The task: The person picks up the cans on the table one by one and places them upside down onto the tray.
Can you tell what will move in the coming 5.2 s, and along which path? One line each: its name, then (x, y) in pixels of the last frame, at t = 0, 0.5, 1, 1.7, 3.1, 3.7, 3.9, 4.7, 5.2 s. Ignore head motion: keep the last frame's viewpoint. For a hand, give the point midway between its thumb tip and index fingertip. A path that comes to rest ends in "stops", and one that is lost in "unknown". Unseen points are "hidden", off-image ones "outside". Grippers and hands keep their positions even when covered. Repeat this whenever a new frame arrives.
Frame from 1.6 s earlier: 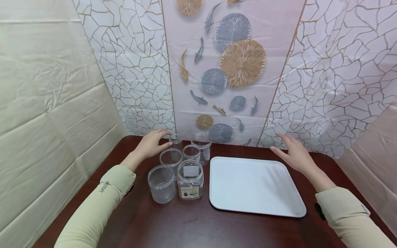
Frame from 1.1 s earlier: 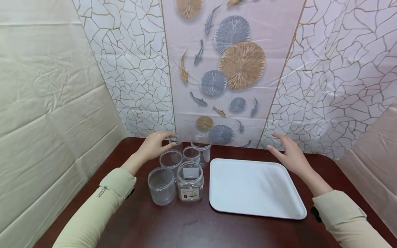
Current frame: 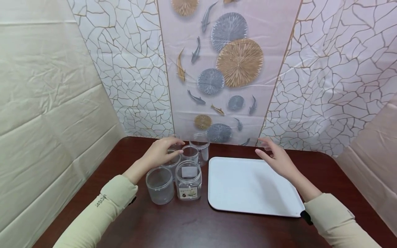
square clear plastic jar with label: (189, 181) (189, 181) (189, 181) (189, 181) (188, 185) (189, 182) (191, 178) (198, 167) (202, 153)
left hand: (188, 148) (195, 157) (199, 165) (202, 170) (200, 178) (201, 175) (201, 171) (201, 160) (196, 147)
right hand: (261, 144) (255, 148) (251, 153) (246, 158) (242, 161) (242, 161) (242, 160) (243, 158) (246, 153)

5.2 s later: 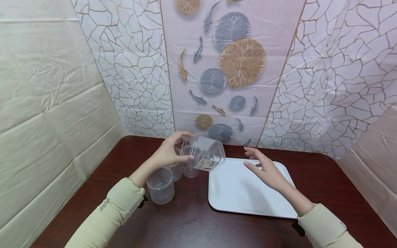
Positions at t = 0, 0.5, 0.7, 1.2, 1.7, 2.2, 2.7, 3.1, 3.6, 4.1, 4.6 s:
square clear plastic jar with label: (203, 153) (207, 146) (209, 145) (215, 145) (220, 144) (225, 145) (225, 146) (226, 148) (227, 150) stops
left hand: (198, 146) (194, 140) (196, 139) (200, 138) (204, 136) (208, 137) (208, 139) (210, 143) (209, 147) (206, 153) (204, 159)
right hand: (247, 154) (248, 149) (249, 144) (248, 138) (246, 135) (243, 137) (243, 138) (243, 139) (244, 141) stops

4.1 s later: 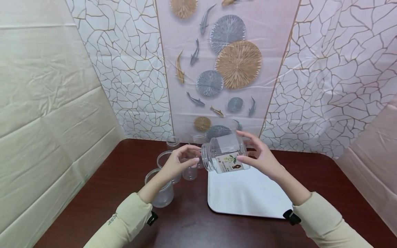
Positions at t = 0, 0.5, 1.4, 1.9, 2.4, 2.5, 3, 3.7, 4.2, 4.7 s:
square clear plastic jar with label: (225, 153) (225, 153) (237, 155) (242, 156) (248, 157) (250, 156) (261, 157) (272, 160) (276, 161) (275, 161)
left hand: (203, 154) (201, 161) (193, 166) (184, 167) (177, 166) (177, 166) (175, 168) (174, 171) stops
right hand: (241, 143) (241, 144) (245, 146) (247, 147) (253, 146) (255, 146) (262, 146) (270, 147) stops

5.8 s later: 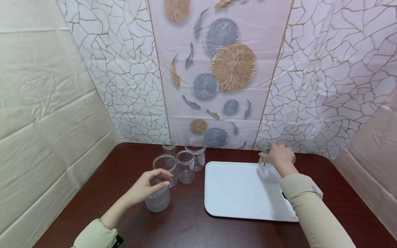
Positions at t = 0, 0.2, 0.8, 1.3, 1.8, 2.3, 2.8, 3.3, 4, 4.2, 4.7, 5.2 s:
left hand: (175, 179) (175, 179) (174, 176) (176, 179) (182, 179) (187, 173) (195, 163) (206, 150) (214, 139) (215, 134) (215, 125) (211, 130)
right hand: (269, 149) (269, 149) (267, 146) (265, 145) (259, 147) (253, 153) (249, 159) (242, 166) (238, 166) stops

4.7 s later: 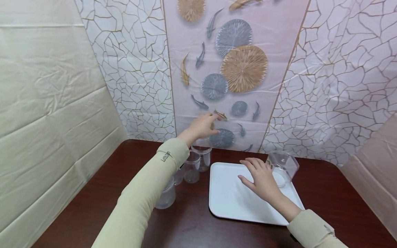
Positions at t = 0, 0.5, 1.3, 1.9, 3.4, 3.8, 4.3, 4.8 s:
tall clear cylindrical plastic jar: (202, 155) (202, 155) (202, 155) (203, 154) (204, 148) (203, 147) (207, 144) (205, 139)
left hand: (224, 126) (219, 131) (217, 145) (215, 149) (211, 142) (211, 141) (211, 139) (206, 134)
right hand: (243, 168) (243, 168) (240, 170) (238, 170) (240, 166) (240, 164) (243, 163) (244, 160)

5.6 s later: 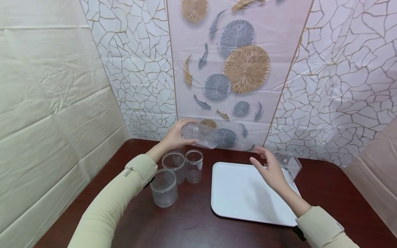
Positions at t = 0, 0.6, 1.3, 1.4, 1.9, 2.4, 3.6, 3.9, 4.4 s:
tall clear cylindrical plastic jar: (201, 135) (199, 132) (199, 132) (200, 131) (205, 129) (220, 134) (232, 146) (231, 148) (230, 150)
left hand: (201, 131) (198, 128) (194, 128) (194, 126) (197, 124) (206, 128) (218, 143) (217, 145) (216, 148)
right hand: (256, 152) (260, 149) (266, 136) (266, 133) (263, 129) (255, 130) (248, 141) (245, 147) (245, 147)

